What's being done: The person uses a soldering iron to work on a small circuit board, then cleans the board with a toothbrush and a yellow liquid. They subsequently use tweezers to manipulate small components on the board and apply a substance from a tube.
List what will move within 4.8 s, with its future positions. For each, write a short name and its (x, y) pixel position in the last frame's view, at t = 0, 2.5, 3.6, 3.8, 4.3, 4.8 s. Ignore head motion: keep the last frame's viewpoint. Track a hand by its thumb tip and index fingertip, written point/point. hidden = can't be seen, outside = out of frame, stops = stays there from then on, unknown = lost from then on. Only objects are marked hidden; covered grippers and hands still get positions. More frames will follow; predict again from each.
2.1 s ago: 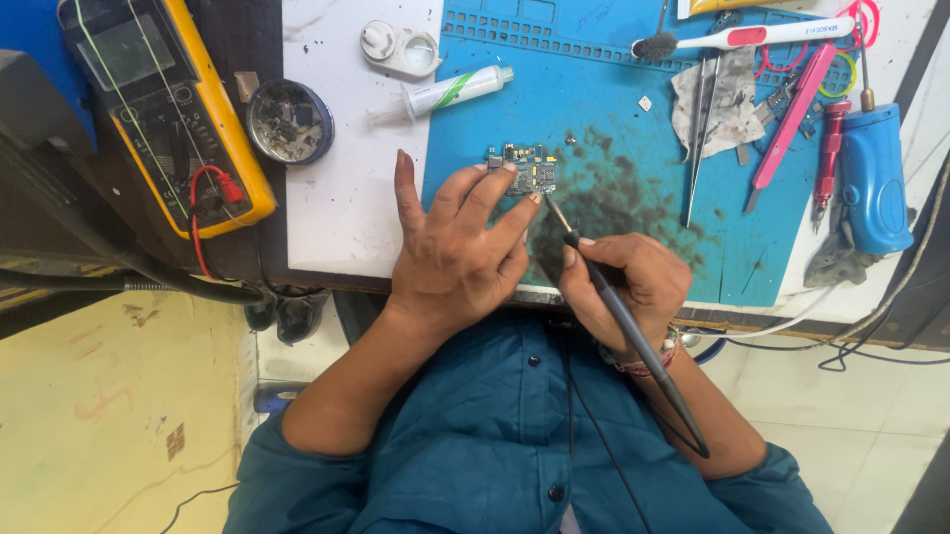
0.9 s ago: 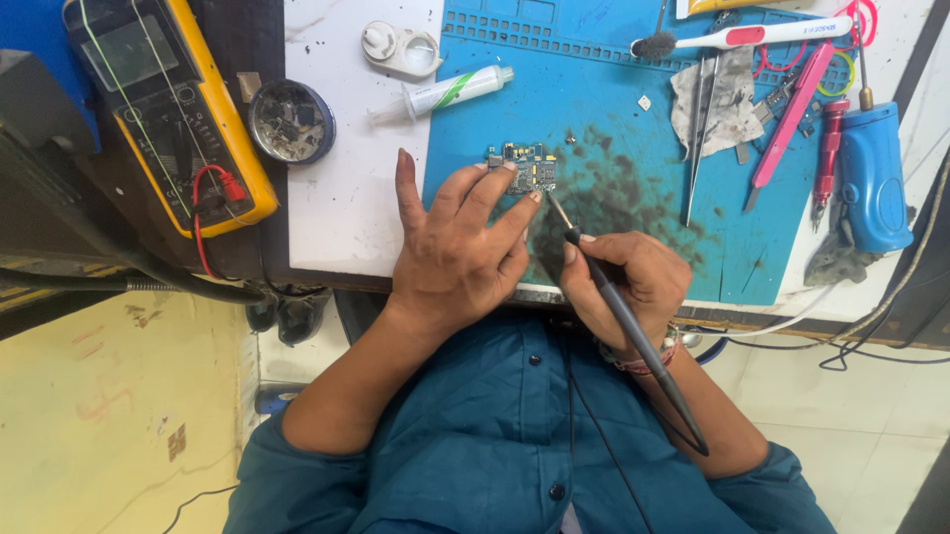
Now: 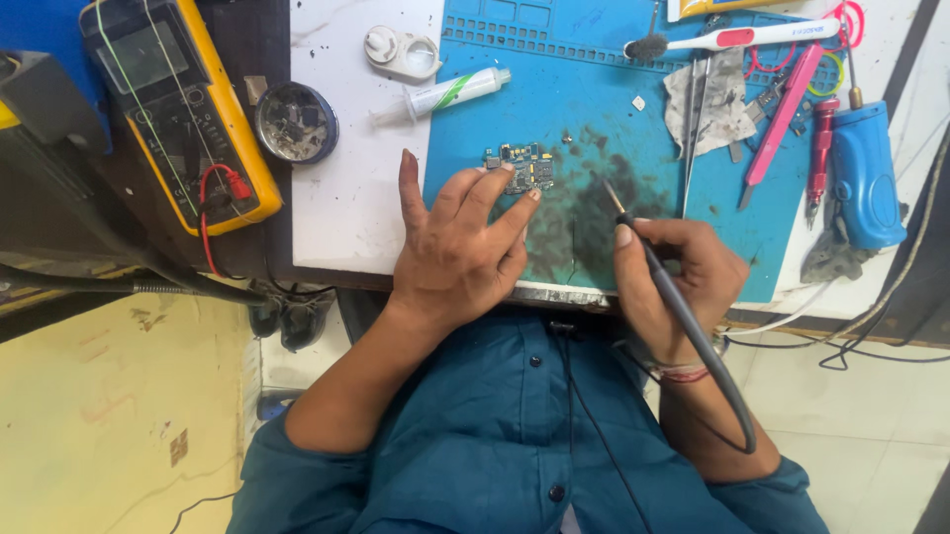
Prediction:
small circuit board: (522, 169) (531, 165) (530, 149) stops
stained white cloth: (708, 104) (708, 104) (582, 165) (544, 166) (568, 177) (553, 168)
left hand: (519, 238)/(533, 196) outside (523, 193)/(536, 152) (519, 187)/(536, 153) stops
right hand: (623, 230)/(637, 230) (628, 227)/(650, 215) (599, 174)/(604, 166) (559, 186)/(551, 170) (582, 203)/(561, 178) (575, 198)/(554, 172)

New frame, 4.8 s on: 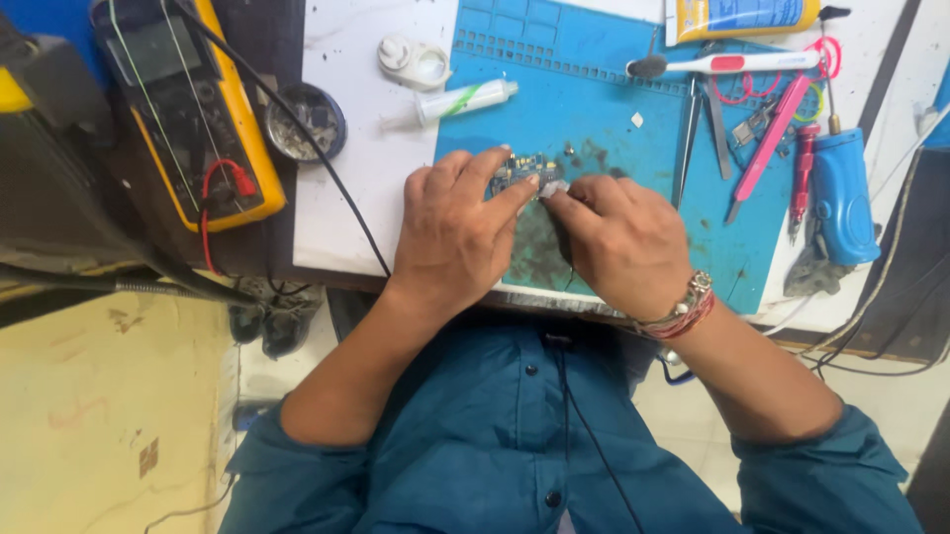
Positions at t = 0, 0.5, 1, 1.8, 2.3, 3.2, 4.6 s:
small circuit board: (525, 175) (527, 174) (527, 178) (536, 172) (536, 173) (533, 171) (536, 201)
stained white cloth: (554, 190) (642, 163) (739, 134) stops
white and red toothbrush: (724, 64) (725, 62) (640, 169) (650, 193) (663, 182) (648, 190) (674, 153)
left hand: (514, 209)/(535, 175) (513, 212)/(533, 179) (521, 214)/(534, 159) (520, 223)/(540, 174) (519, 224)/(539, 176) (517, 226)/(539, 173) (542, 241)/(541, 166)
right hand: (572, 220)/(553, 194) (743, 99)/(733, 71) (643, 191)/(604, 162) (616, 209)/(579, 187) (614, 207)/(585, 190) (609, 205)/(577, 186) (585, 177)/(601, 167)

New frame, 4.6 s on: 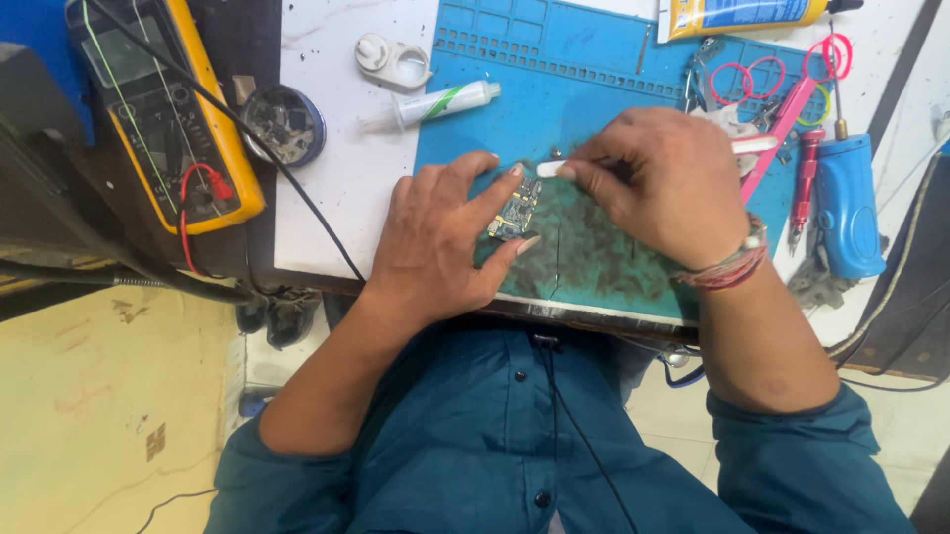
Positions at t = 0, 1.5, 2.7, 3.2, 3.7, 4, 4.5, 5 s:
white and red toothbrush: (658, 157) (646, 132) stops
yellow squeeze bottle: hidden hidden (624, 218) (724, 54) hidden hidden hidden hidden
pink craft knife: (778, 135) (778, 135) (778, 135) (778, 135) (778, 135) (778, 135) (782, 137) (865, 188)
right hand: (565, 181)/(582, 171) (664, 10)/outside (618, 239)/(627, 192) (694, 120)/(739, 58) outside (829, 47)/(841, 40) (736, 195)/(773, 200) (933, 171)/(908, 180)

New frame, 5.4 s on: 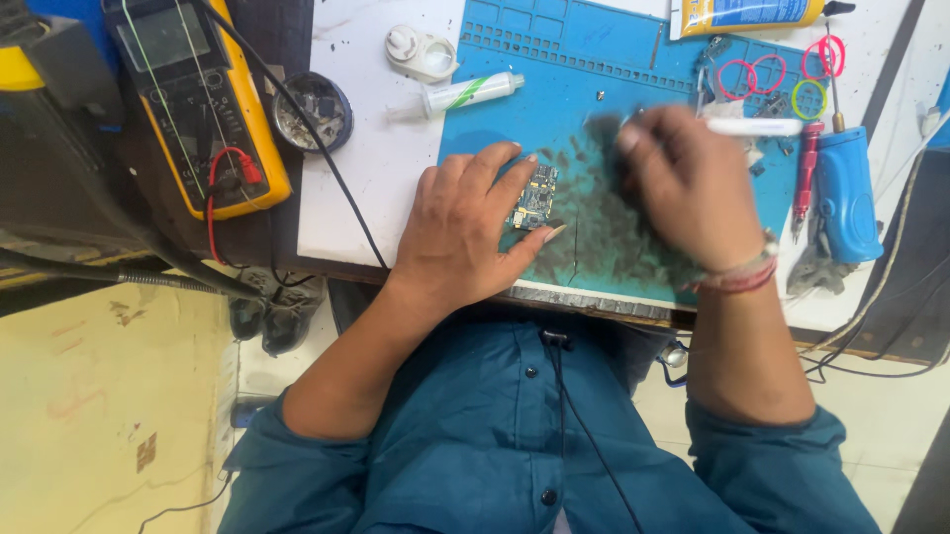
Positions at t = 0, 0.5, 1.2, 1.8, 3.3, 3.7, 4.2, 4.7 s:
white and red toothbrush: (710, 126) (732, 86) stops
right hand: (629, 136)/(634, 136) (584, 170)/(583, 161) (581, 183)/(574, 175) stops

